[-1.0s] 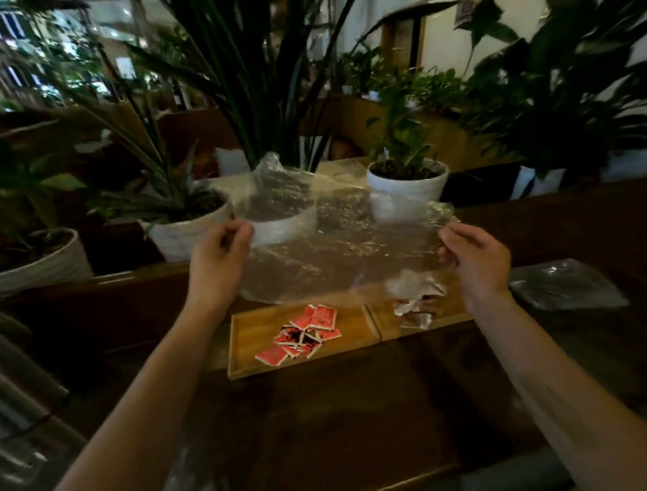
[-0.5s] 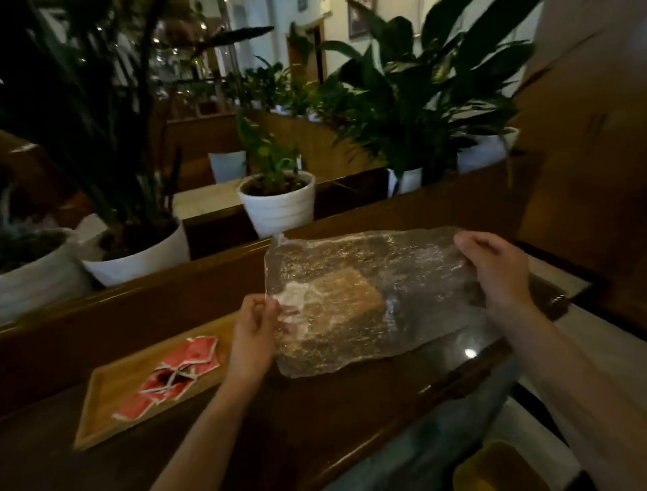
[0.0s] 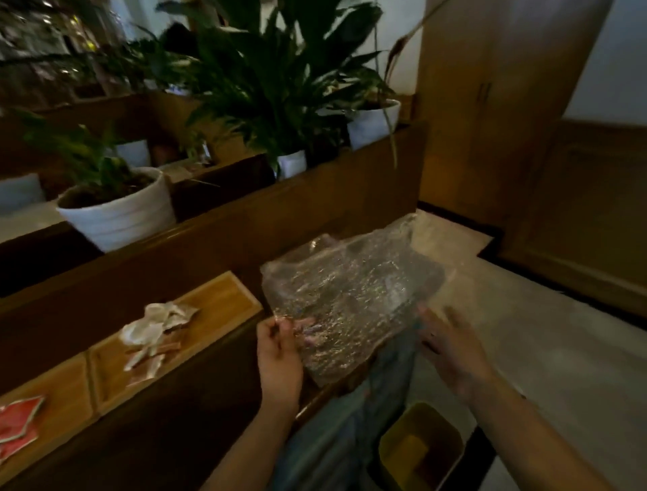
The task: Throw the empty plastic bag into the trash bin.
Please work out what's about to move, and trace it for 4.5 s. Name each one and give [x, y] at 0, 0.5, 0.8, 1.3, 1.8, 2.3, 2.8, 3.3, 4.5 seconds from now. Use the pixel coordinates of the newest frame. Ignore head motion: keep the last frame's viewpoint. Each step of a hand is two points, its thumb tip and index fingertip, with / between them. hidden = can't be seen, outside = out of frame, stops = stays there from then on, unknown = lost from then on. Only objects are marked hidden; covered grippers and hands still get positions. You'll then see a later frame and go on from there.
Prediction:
large crinkled clear plastic bag: [354, 299] [426, 293] [413, 298] [419, 311] [540, 342] [592, 418] [508, 462] [434, 474] hidden
small clear plastic bag: [303, 267] [303, 267] [303, 267] [325, 273] [423, 275] [499, 343] [441, 423] [410, 448] hidden
left hand: [285, 320]/[292, 319] [334, 292]/[339, 302] [310, 258]/[298, 239] [318, 265]/[318, 258] [412, 264]/[414, 262] [475, 331]/[479, 323] [428, 414]/[435, 411] [409, 435]/[411, 440] [434, 422]/[435, 426]
right hand: [415, 306]/[435, 302] [439, 313]/[452, 296] [434, 315]/[442, 295] [445, 327]/[459, 309] [578, 354]/[578, 340] [617, 408]/[608, 397] [522, 450]/[516, 443] [448, 464]/[443, 462] [471, 443]/[466, 447]

